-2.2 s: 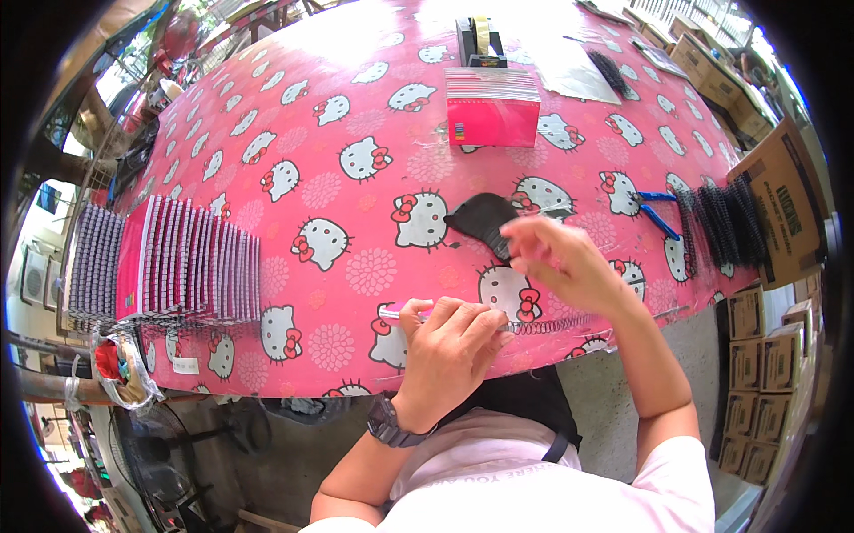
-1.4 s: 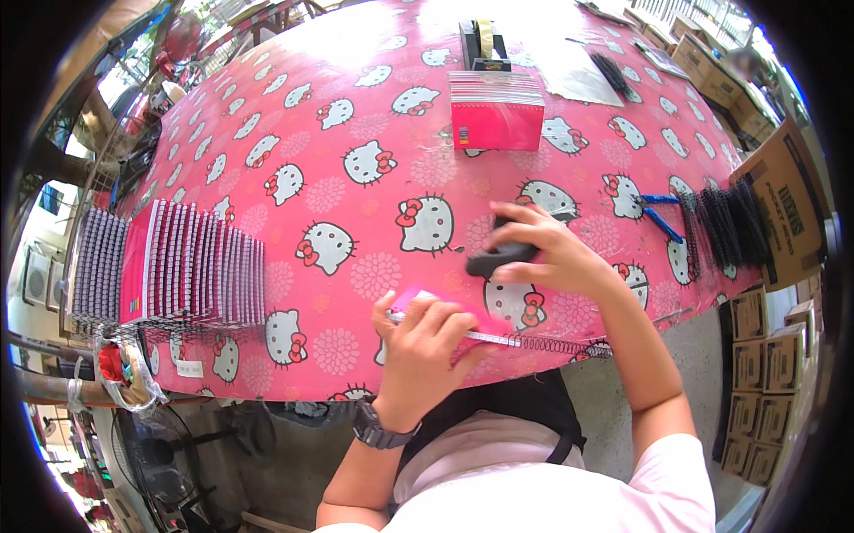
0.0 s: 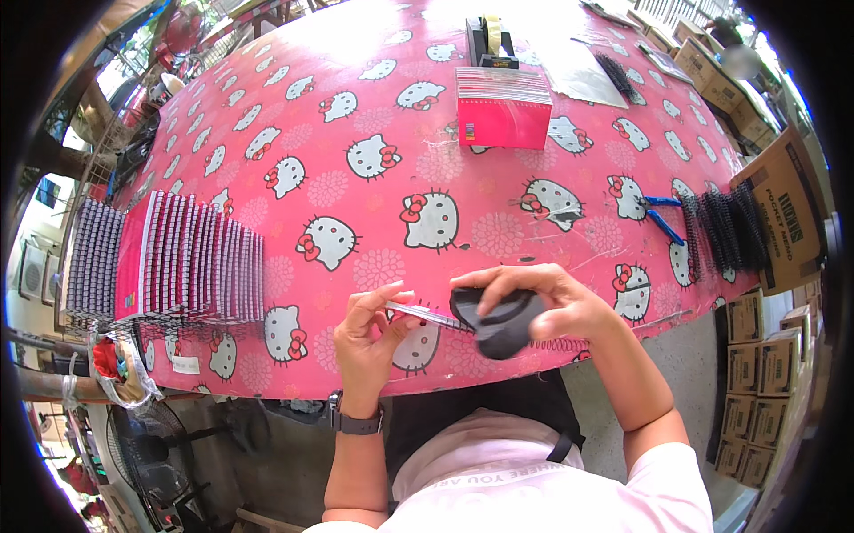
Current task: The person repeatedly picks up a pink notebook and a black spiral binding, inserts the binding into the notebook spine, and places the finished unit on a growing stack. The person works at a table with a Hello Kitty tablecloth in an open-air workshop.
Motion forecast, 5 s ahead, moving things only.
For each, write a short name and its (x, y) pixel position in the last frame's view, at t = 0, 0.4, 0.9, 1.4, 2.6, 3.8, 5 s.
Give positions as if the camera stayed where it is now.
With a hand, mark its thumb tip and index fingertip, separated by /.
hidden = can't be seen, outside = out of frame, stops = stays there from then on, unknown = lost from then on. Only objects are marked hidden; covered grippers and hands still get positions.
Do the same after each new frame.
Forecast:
black rubber pad: (499, 320) (480, 294) (458, 304) (514, 239) stops
pink notebook: (443, 320) (449, 318) (445, 316) (464, 318) (469, 334) (262, 336) (129, 262)
black spiral coil: (514, 336) (511, 320) (492, 327) (472, 310) (476, 326) (269, 328) (146, 260)
left hand: (416, 321)/(399, 288) (410, 322)/(399, 289) (410, 316)/(405, 285) (439, 316)/(439, 293) (448, 332)/(443, 315) (156, 312)/(184, 293) (418, 287)/(428, 244)
right hand: (503, 332)/(483, 300) (483, 308)/(467, 282) (462, 316)/(444, 271) (471, 324)/(470, 302) (466, 332)/(463, 297) (498, 312)/(514, 226) (528, 106)/(530, 95)

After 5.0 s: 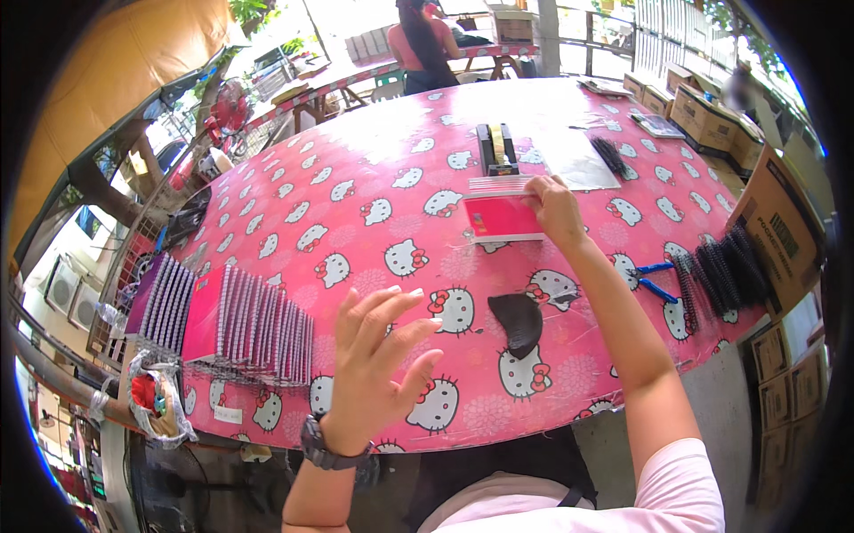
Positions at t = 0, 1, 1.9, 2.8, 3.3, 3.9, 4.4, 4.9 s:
black rubber pad: (518, 322) (518, 322) (518, 322) (518, 322) (518, 322) (496, 327) (532, 384) (519, 402)
pink notebook: (504, 217) (475, 387) (458, 389) (460, 392) (458, 397) (461, 397) (465, 403) (466, 405)
black spiral coil: hidden (685, 285) (544, 371) (546, 389) (543, 405) (548, 409) (535, 413) (509, 410)
left hand: (433, 354)/(438, 323) (484, 395)/(497, 376) (490, 394)/(496, 376) (495, 397)/(496, 385) (507, 408)/(503, 391) (514, 415)/(507, 401) (485, 416)/(481, 398) (493, 413)/(468, 358)
right hand: (525, 205)/(525, 195) (688, 268)/(693, 263) (525, 374)/(518, 357) (534, 384)/(523, 377) (527, 395)/(509, 367) (505, 357)/(489, 311) (534, 407)/(513, 380) (529, 412)/(501, 384)

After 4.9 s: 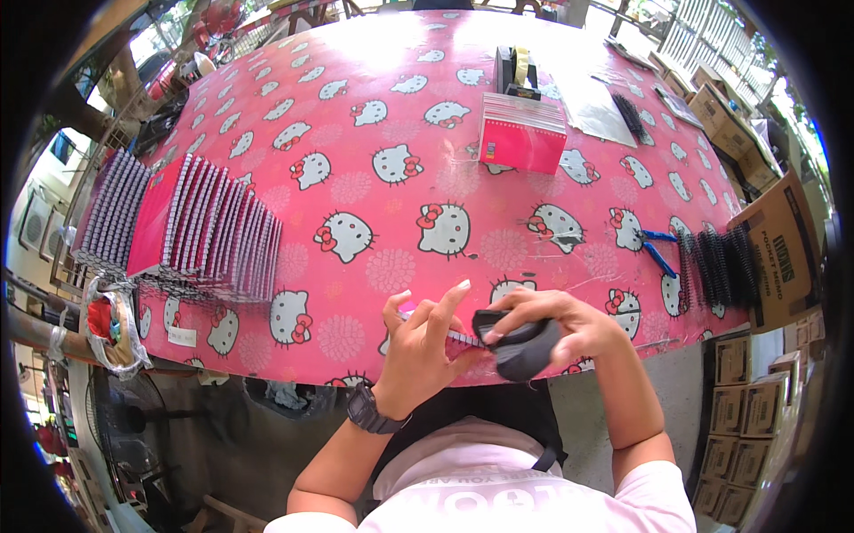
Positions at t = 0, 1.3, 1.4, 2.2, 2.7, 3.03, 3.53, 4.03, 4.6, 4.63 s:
black rubber pad: (518, 345) (472, 265) (487, 247) (488, 260) stops
pink notebook: (456, 340) (464, 324) (466, 323) (437, 324) (157, 211) (163, 205) (156, 206) stops
black spiral coil: (500, 352) (471, 306) (472, 305) (429, 310) (183, 204) (184, 197) (174, 203) stops
pink notebook: (520, 147) (520, 147) (520, 147) (520, 147) (520, 147) (520, 144) (462, 326) (439, 320) stops
black spiral coil: hidden hidden hidden hidden hidden hidden hidden (683, 264) (560, 292) (554, 304)
left hand: (481, 353)/(467, 284) (417, 309)/(413, 295) (421, 310)/(417, 297) (424, 305)/(403, 291) (131, 249)/(124, 248) (178, 245)/(161, 219) (469, 329)/(488, 293) (456, 330)/(480, 315) (463, 331)/(484, 312) (464, 331)/(485, 312)
right hand: (534, 361)/(499, 321) (471, 301)/(468, 253) (476, 287)/(479, 236) (440, 327)/(440, 286) (542, 169)/(545, 145) (550, 139)/(551, 126) (490, 327)/(490, 304) (680, 251)/(688, 250) (560, 294)/(549, 264) (550, 304)/(536, 277)

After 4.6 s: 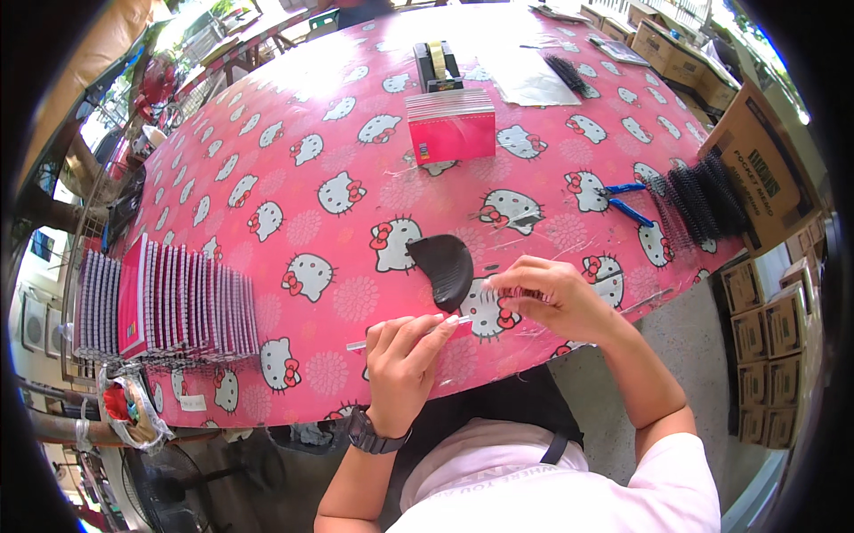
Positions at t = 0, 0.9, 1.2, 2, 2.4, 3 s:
black rubber pad: (444, 268) (444, 268) (444, 268) (440, 277) (463, 272) (486, 329)
pink notebook: (408, 334) (407, 342) (407, 339) (410, 348) (415, 342) (428, 351)
black spiral coil: (520, 293) (494, 315) (503, 318) (514, 333) (518, 345) (496, 350)
left hand: (436, 342)/(450, 319) (436, 348)/(451, 328) (436, 344)/(450, 327) (469, 355)/(465, 328) (468, 353)/(452, 335) (444, 356)/(418, 315)
right hand: (517, 294)/(494, 270) (487, 323)/(479, 307) (484, 320)/(475, 315) (464, 308)/(422, 265) (474, 306)/(454, 262) (489, 357)/(464, 319)

